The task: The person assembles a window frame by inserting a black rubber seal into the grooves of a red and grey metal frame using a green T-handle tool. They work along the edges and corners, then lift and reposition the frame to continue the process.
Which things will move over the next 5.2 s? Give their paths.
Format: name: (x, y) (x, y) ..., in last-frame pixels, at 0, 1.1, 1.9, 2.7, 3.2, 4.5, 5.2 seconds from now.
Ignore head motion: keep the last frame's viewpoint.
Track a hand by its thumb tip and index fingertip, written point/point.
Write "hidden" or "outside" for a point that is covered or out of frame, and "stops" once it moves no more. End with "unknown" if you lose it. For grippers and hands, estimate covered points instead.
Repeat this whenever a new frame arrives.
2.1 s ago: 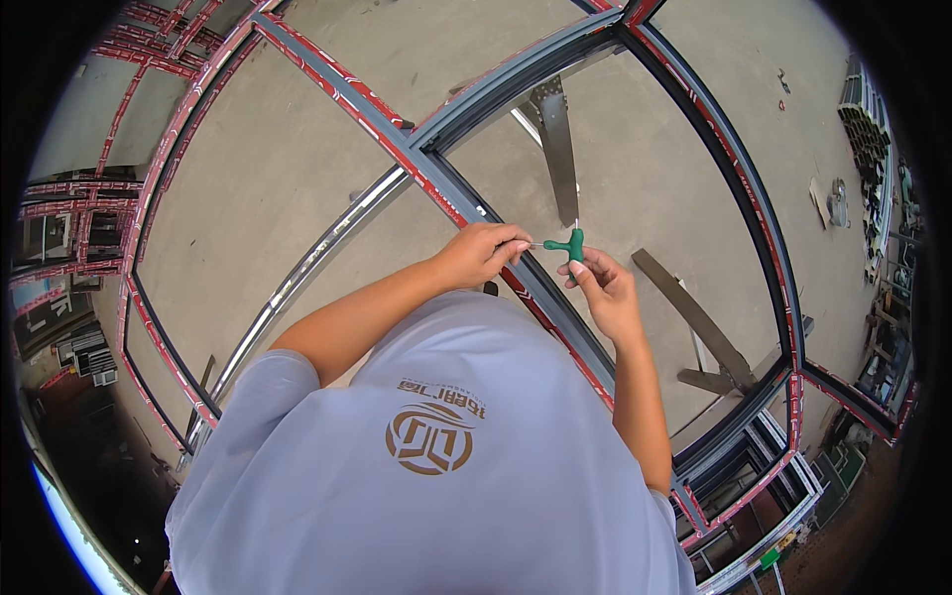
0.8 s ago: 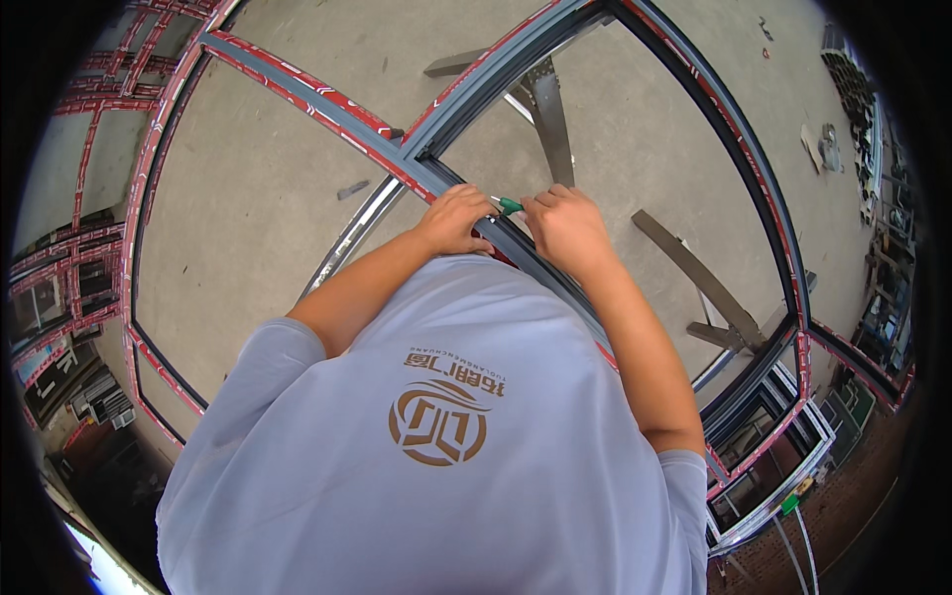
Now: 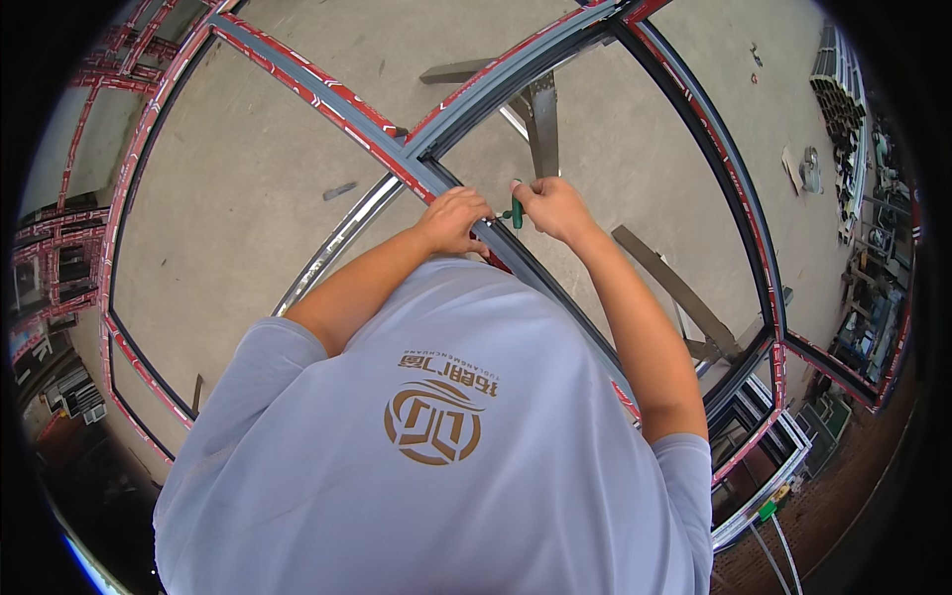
right hand: (518, 196)/(525, 200) (521, 230)/(519, 216) (513, 213)/(522, 199) (536, 226)/(532, 209) (498, 211)/(514, 199) (488, 206)/(497, 195) (491, 207)/(486, 185)

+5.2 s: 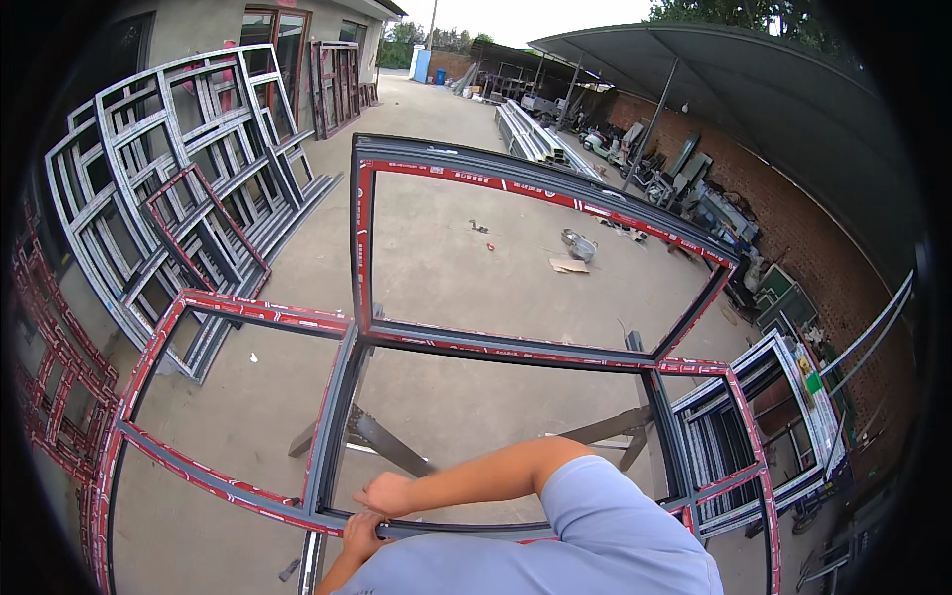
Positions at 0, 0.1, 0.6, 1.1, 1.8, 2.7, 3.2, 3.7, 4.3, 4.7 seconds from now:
green T-handle hex key: hidden hidden (416, 506) (405, 515) (386, 509) (355, 497) (355, 509) (398, 527) (408, 589) (435, 542)
red and grey hinged window sash: (573, 190) (573, 190) (573, 190) (573, 190) (573, 190) (573, 190) (555, 191) (513, 308) (507, 511) (504, 520)
left hand: (398, 542)/(384, 522) (400, 543)/(385, 522) (409, 543)/(396, 520) (410, 542)/(398, 521) (410, 542)/(396, 522) (361, 505)/(358, 504) (364, 503)/(354, 518) (407, 516)/(385, 529) (412, 576)/(400, 593) (435, 542)/(428, 543)
right hand: (380, 514)/(368, 504) (382, 513)/(365, 512) (408, 517)/(401, 512) (411, 528)/(400, 513) (377, 516)/(397, 507) (452, 248)/(468, 218) (516, 172)/(540, 178) (523, 300)/(546, 302) (460, 520)/(479, 501) (489, 541)/(486, 517)

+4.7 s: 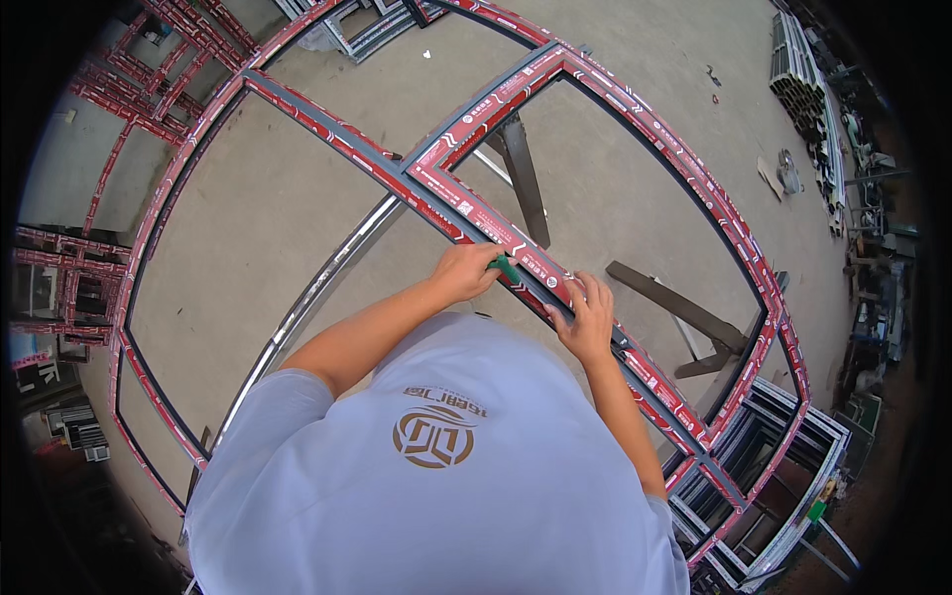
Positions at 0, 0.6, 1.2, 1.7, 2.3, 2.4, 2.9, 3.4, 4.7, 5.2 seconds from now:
green T-handle hex key: (504, 268) (538, 231) (535, 240) (540, 239) (449, 281) (421, 304) (389, 316) (389, 267) (392, 245) (406, 278)
dark grey window handle: (619, 339) (644, 315) (598, 311) (591, 320) (601, 300) (618, 294) (607, 294) (590, 315) (641, 308) (615, 302)
left hand: (505, 267)/(497, 264) (537, 227)/(529, 224) (534, 236)/(524, 234) (537, 236)/(527, 233) (453, 277)/(441, 279) (425, 301)/(413, 305) (393, 315)/(385, 320) (392, 263)/(384, 273) (391, 245)/(389, 250) (408, 274)/(403, 281)
right hand: (551, 309)/(567, 283) (646, 292)/(636, 312) (585, 308)/(599, 319) (576, 317)/(594, 325) (588, 287)/(598, 307) (609, 280)/(609, 300) (591, 282)/(606, 296) (577, 308)/(596, 313) (640, 291)/(643, 313) (599, 297)/(615, 308)

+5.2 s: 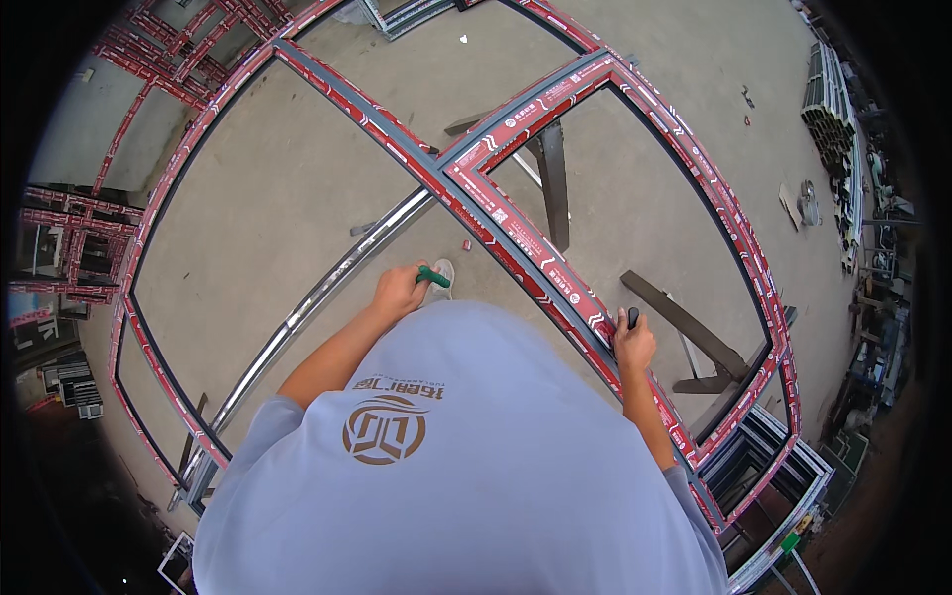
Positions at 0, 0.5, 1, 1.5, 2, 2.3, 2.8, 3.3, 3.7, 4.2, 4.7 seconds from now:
green T-handle hex key: (431, 277) (417, 294) (410, 317) (405, 312) (393, 287) (407, 269) (439, 262) (423, 270) stops
red and grey hinged window sash: (595, 317) (589, 309) (590, 311) (581, 305) (589, 318) (590, 317) (573, 306) (576, 306) (578, 300) (586, 309) (578, 304)
dark grey window handle: (632, 323) (606, 328) (653, 320) (602, 324) (649, 320) (654, 321) (617, 312) (594, 324) (606, 310) (639, 309) (593, 320)
left hand: (434, 273)/(428, 278) (420, 291)/(413, 298) (418, 314)/(407, 322) (411, 309)/(401, 313) (404, 284)/(396, 284) (417, 265)/(408, 264) (447, 262)/(438, 260) (428, 267)/(420, 267) stops
right hand: (617, 314)/(630, 326) (594, 325)/(613, 330) (648, 309)/(651, 323) (592, 319)/(606, 321) (646, 306)/(641, 317) (647, 309)/(642, 322) (599, 309)/(612, 314) (576, 325)/(592, 323) (585, 307)/(598, 311) (623, 299)/(625, 305) (571, 318)/(588, 312)

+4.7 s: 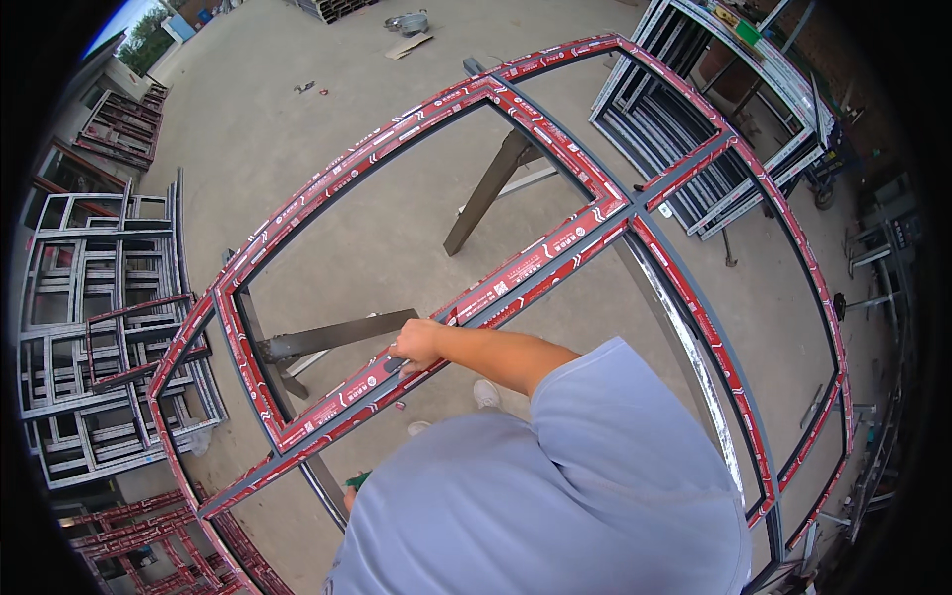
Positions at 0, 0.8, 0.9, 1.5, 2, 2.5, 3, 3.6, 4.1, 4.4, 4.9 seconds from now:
green T-handle hex key: (357, 480) (372, 424) (367, 407) (363, 357) (392, 350) (425, 375) (567, 395) (605, 404) (710, 317) (745, 250) (737, 275)
left hand: (362, 475)/(362, 479) (381, 434)/(369, 429) (375, 426)/(363, 417) (303, 396)/(262, 399) (304, 401)/(269, 400) (299, 402)/(263, 403) (281, 391)/(253, 383) (555, 395)/(558, 388) (664, 317)/(663, 332) (704, 249)/(705, 269) (708, 276)/(701, 290)
right hand: (405, 375)/(405, 355) (379, 428)/(383, 423) (372, 412)/(381, 409) (358, 367)/(373, 372) (389, 358)/(396, 353) (416, 384)/(425, 382) (553, 400)/(555, 390) (640, 415)/(605, 402) (679, 420)/(653, 416) (713, 365)/(691, 369) (725, 268)/(711, 268)

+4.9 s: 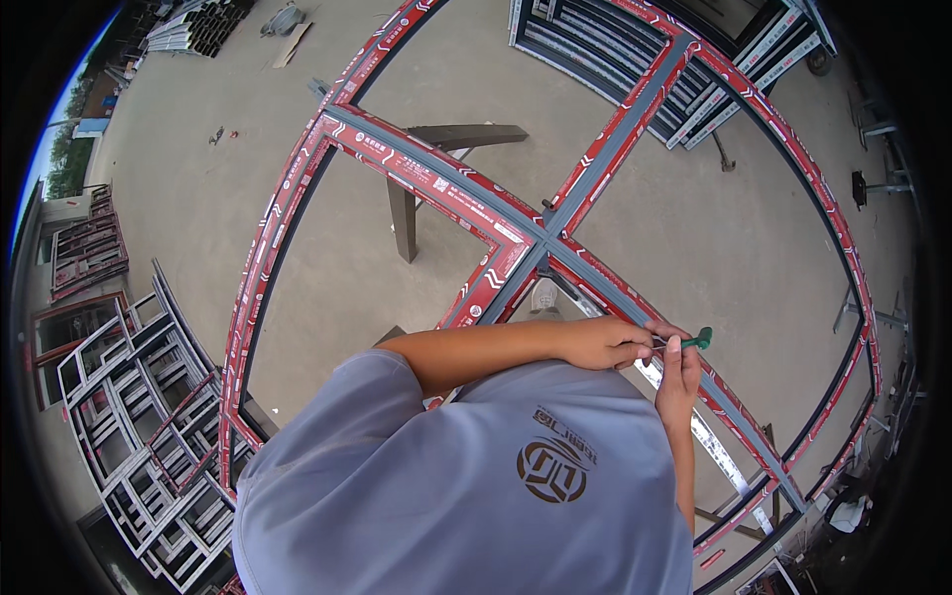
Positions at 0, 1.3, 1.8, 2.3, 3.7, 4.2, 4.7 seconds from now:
green T-handle hex key: (696, 341) (669, 343) (610, 436) (577, 483) hidden (482, 521) hidden
left hand: (647, 358)/(641, 365) (511, 186)/(494, 191) (791, 340)/(795, 330) unknown
right hand: (676, 339)/(661, 324) (660, 352)/(653, 350) (601, 436)/(599, 436) (569, 481)/(568, 479) (507, 496)/(501, 493) (490, 518)/(486, 513) (517, 509)/(516, 499)

